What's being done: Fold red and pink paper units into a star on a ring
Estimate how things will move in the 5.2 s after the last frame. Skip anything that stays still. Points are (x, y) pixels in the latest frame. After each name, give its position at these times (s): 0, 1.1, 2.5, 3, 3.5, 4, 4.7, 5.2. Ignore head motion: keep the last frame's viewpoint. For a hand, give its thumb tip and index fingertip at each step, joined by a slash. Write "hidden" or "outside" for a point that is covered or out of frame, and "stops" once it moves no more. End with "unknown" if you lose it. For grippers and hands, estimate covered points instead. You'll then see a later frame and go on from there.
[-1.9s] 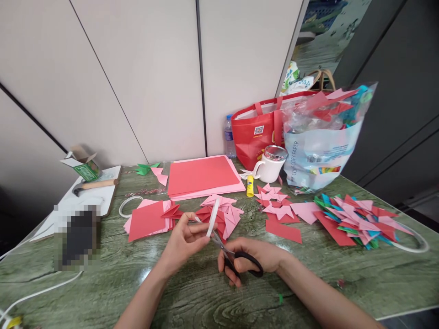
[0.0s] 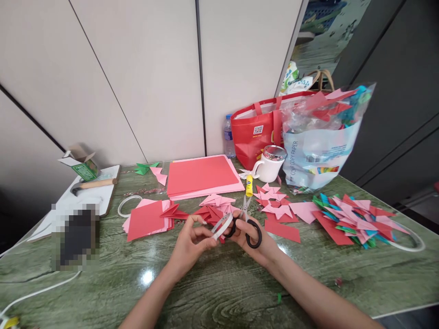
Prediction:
white tape roll: (223, 227) (221, 223) (211, 234) (208, 236) stops
black-handled scissors: (245, 224) (226, 258) (253, 245) (256, 229) stops
red folded paper unit: (170, 212) (170, 212) (170, 212) (173, 213) (175, 214) (172, 209) (212, 229) (216, 229)
left hand: (218, 239)/(204, 227) (215, 242)/(198, 218) (209, 253)/(209, 240) (175, 212)/(184, 210) (148, 211)/(158, 213) (149, 205)/(174, 200) (188, 216)/(207, 217) (199, 224)/(213, 216)
right hand: (238, 224)/(235, 218) (226, 274)/(221, 274) (233, 234)/(231, 238) (208, 219)/(208, 222) (176, 204)/(174, 192) (178, 203)/(183, 183) (216, 228)/(223, 208) (219, 228)/(226, 207)

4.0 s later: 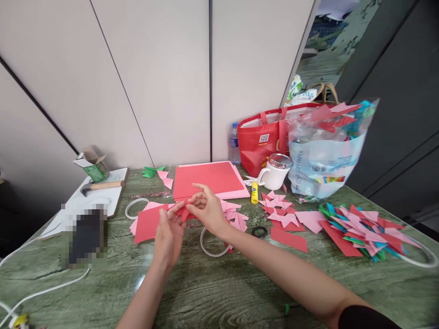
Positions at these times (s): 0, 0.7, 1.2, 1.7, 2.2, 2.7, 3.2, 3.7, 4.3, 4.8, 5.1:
red folded paper unit: (182, 211) (222, 232) (226, 232) (225, 229) (228, 232) (228, 233) (228, 234) (229, 234) (230, 234) (227, 235) (197, 232)
left hand: (162, 206)/(184, 203) (198, 218)/(216, 221) (208, 227)/(221, 220) (205, 223)/(220, 221) (208, 227)/(222, 223) (209, 227)/(224, 226) (209, 228)/(223, 227) (209, 231)/(223, 226) (208, 225)/(224, 225) (207, 225)/(220, 225) (185, 210)/(197, 225)
right hand: (187, 206)/(192, 187) (224, 232)/(230, 213) (227, 233)/(233, 211) (233, 219)/(230, 226) (229, 225)/(227, 230) (228, 227)/(228, 232) (228, 229)/(228, 231) (227, 229)/(229, 232) (224, 236)/(232, 224) (229, 221)/(228, 229) (234, 220)/(233, 220)

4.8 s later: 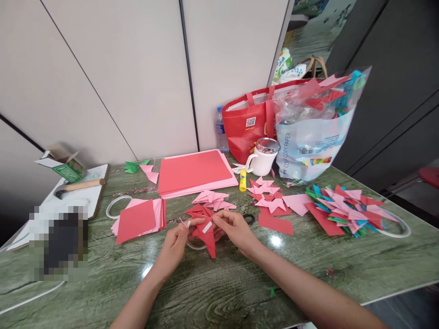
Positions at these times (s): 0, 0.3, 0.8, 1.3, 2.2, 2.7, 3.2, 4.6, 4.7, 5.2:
red folded paper unit: (206, 233) (174, 233) (155, 230) stops
pink folded paper unit: hidden (216, 199) (214, 199) (211, 202) (195, 221) (198, 220) (199, 222) (198, 225) stops
left hand: (187, 223)/(204, 220) (164, 209)/(180, 222) (169, 212)/(172, 215) (177, 214)/(178, 214) (177, 219)/(192, 206) (190, 224)/(195, 215) (200, 230)/(198, 215) (196, 227)/(199, 216) stops
right hand: (212, 216)/(212, 223) (219, 213)/(218, 213) (214, 197)/(210, 192) (210, 200)/(210, 198) (202, 225)/(201, 227) (200, 232)/(197, 229) (203, 223)/(203, 230) (207, 227)/(202, 228) stops

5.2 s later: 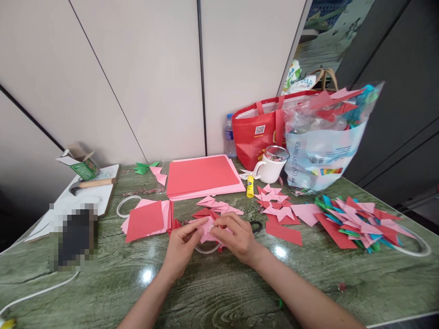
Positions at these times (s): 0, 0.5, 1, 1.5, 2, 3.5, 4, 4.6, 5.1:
pink folded paper unit: (208, 229) (209, 231) (212, 232) (214, 248) (213, 274) (216, 271) (212, 256) (214, 255) (213, 251)
red folded paper unit: (202, 214) (202, 214) (202, 214) (202, 214) (202, 214) (204, 213) (206, 192) (218, 227) (216, 234)
left hand: (205, 229)/(209, 220) (205, 231)/(209, 220) (204, 230)/(208, 219) (213, 238)/(216, 240) (218, 253)/(220, 259) (215, 255)/(218, 254) (213, 240)/(213, 238) (210, 236)/(211, 234) (204, 227)/(203, 225)
right hand: (217, 233)/(210, 232) (214, 231)/(210, 233) (213, 228)/(214, 229) (223, 205)/(219, 205) (202, 211)/(201, 209) (205, 207)/(204, 208) (211, 182)/(214, 189) (223, 216)/(220, 222) (220, 218)/(222, 228)

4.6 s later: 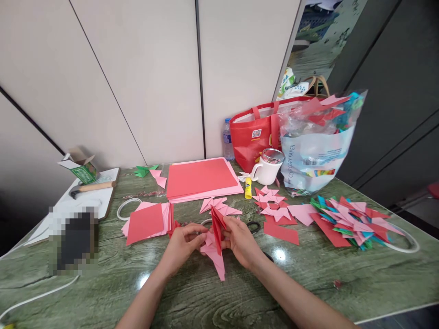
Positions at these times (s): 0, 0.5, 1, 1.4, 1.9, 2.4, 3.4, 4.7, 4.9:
pink folded paper unit: (214, 254) (222, 246) stops
red folded paper unit: (217, 227) (216, 233) (213, 238) (208, 228) (211, 235) (209, 237) (211, 248) stops
left hand: (209, 236)/(211, 234) (204, 227)/(203, 225) (195, 226)/(207, 221) (199, 225)/(210, 221) (211, 238)/(217, 223) (202, 226)/(210, 221) (208, 236)/(215, 231) (213, 239)/(214, 228) (215, 239)/(214, 228)
right hand: (222, 216)/(220, 223) (220, 218)/(222, 228) (217, 231)/(218, 237) (213, 237)/(213, 235) (214, 238)/(210, 243) (222, 224)/(222, 231) (219, 240)/(217, 244) (216, 233)/(215, 228) (216, 234)/(214, 234)

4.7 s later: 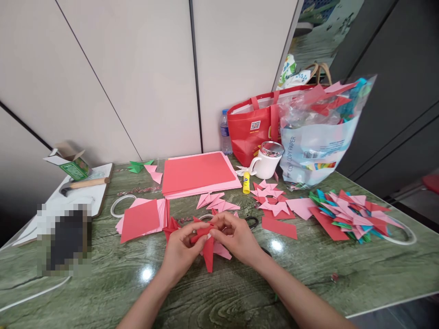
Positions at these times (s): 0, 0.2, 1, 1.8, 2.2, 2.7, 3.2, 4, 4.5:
white tape roll: (209, 226) (209, 226) (209, 226) (208, 232) (205, 229) (189, 207) (189, 207) (204, 215) (209, 221)
red folded paper unit: (207, 246) (207, 246) (217, 229) (202, 277) stops
left hand: (210, 237)/(210, 226) (211, 237)/(211, 225) (168, 211)/(168, 206) (195, 231)/(201, 229) (206, 260)/(204, 231) (186, 222)/(188, 215) (186, 222)/(193, 220) (189, 221)/(202, 226) (204, 235)/(209, 239)
right hand: (212, 231)/(212, 225) (212, 231)/(211, 232) (218, 217)/(216, 216) (224, 220)/(227, 226) (219, 221)/(220, 223) (203, 201)/(205, 201) (205, 198)/(204, 197) (218, 208)/(213, 206) (218, 210)/(212, 209)

